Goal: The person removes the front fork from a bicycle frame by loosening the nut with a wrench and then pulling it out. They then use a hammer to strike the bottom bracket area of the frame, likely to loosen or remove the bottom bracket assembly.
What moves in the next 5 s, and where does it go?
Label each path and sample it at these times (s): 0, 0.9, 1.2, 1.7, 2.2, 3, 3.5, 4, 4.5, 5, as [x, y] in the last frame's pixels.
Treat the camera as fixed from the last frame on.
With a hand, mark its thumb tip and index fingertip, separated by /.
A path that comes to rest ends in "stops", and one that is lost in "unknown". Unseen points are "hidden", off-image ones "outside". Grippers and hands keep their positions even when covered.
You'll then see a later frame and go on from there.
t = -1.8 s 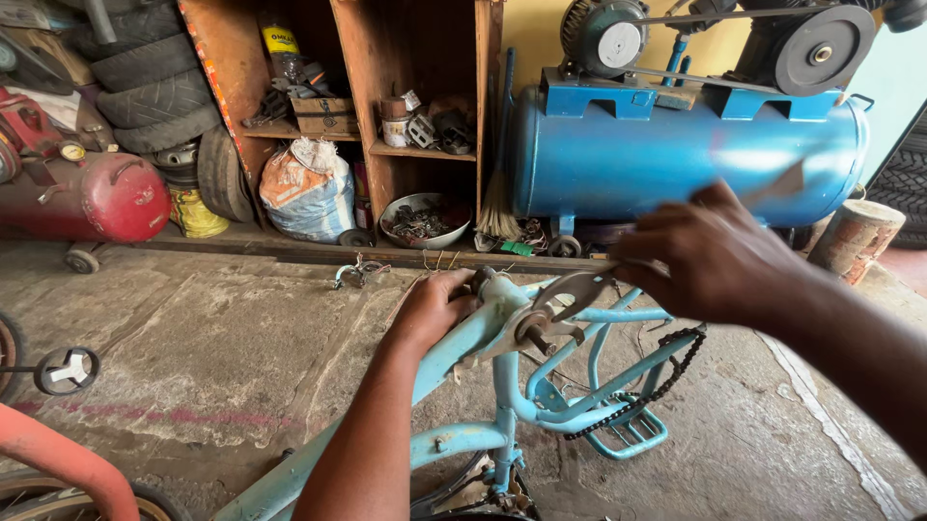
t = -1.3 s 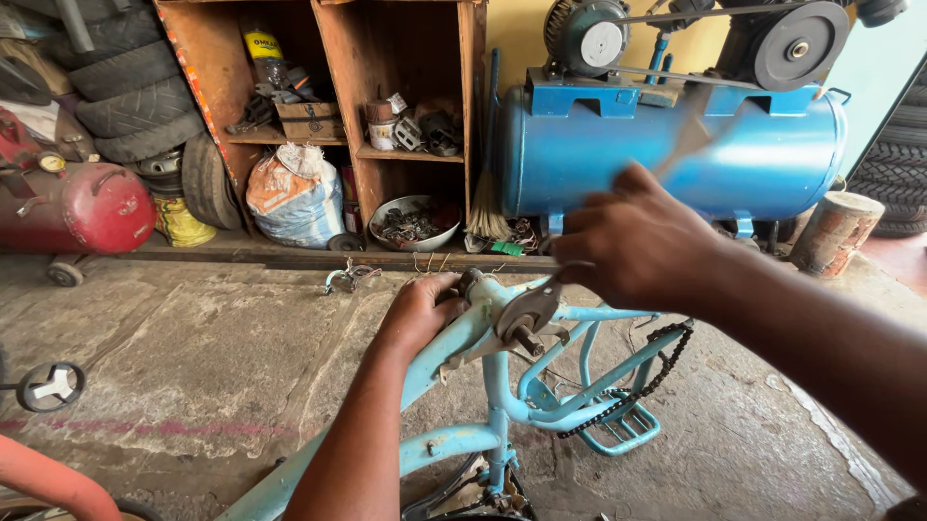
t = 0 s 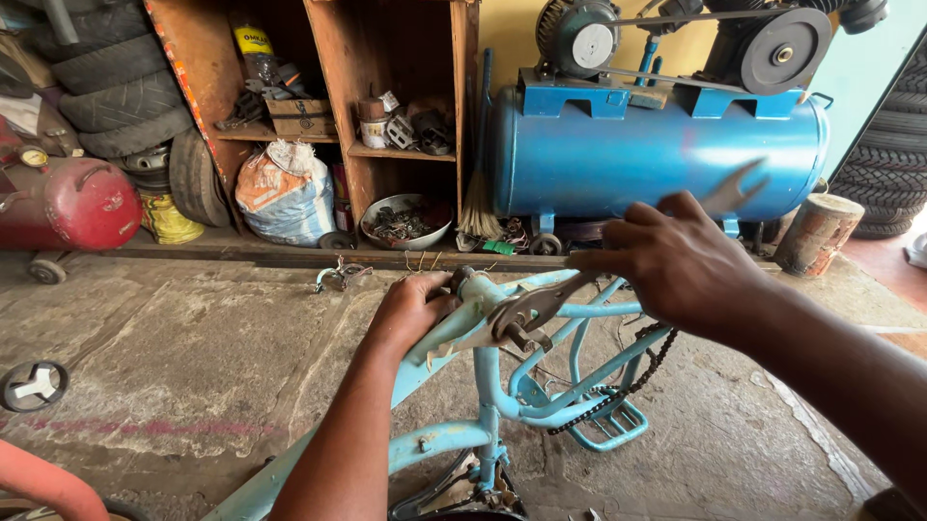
double open-ended steel wrench: [629, 252] [511, 406] [502, 442] [662, 236] [603, 222] [621, 268] [605, 225] [509, 413] [490, 518] hidden
right hand: [632, 254]/[578, 261] [516, 400]/[505, 388] [509, 452]/[496, 435] [647, 249]/[615, 257] [582, 239]/[563, 251] [618, 272]/[591, 274] [594, 233]/[563, 253] [509, 420]/[496, 404] [509, 496]/[515, 492] [526, 347]/[548, 344]

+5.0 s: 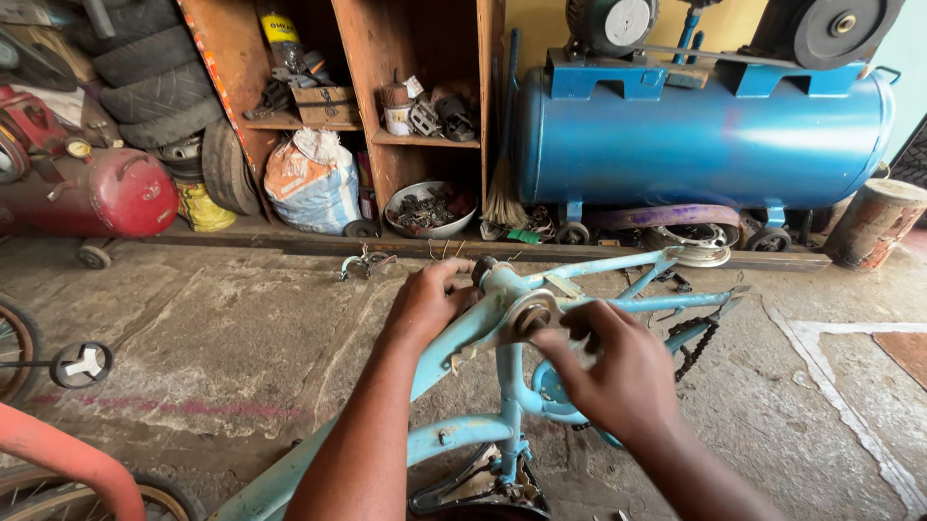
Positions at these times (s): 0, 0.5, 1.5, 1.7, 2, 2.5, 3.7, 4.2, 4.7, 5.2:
right hand: [549, 342]/[573, 338] [516, 330]/[553, 334] [513, 329]/[556, 321] [516, 317]/[547, 330] [529, 303]/[530, 343] [520, 312]/[544, 354] [534, 305]/[537, 348] [537, 296]/[535, 348] [533, 307]/[542, 348] [539, 308]/[547, 347]

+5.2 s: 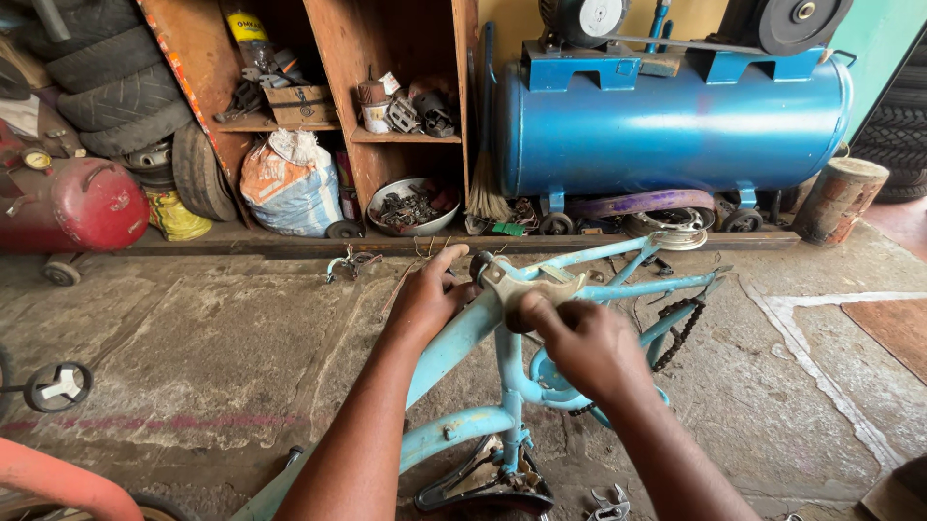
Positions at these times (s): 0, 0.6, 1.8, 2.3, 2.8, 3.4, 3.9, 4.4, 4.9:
left hand: [478, 290]/[463, 247] [478, 291]/[464, 246] [481, 291]/[464, 245] [478, 290]/[464, 244] [479, 290]/[463, 245] [484, 269]/[477, 261] [529, 319]/[513, 295] [529, 317]/[516, 303] [507, 285]/[503, 286]
right hand: [538, 299]/[547, 337] [535, 288]/[535, 341] [529, 302]/[545, 337] [521, 302]/[543, 336] [522, 309]/[548, 341] [575, 295]/[556, 328] [559, 307]/[544, 308] [558, 309]/[544, 302] [566, 302]/[549, 324]

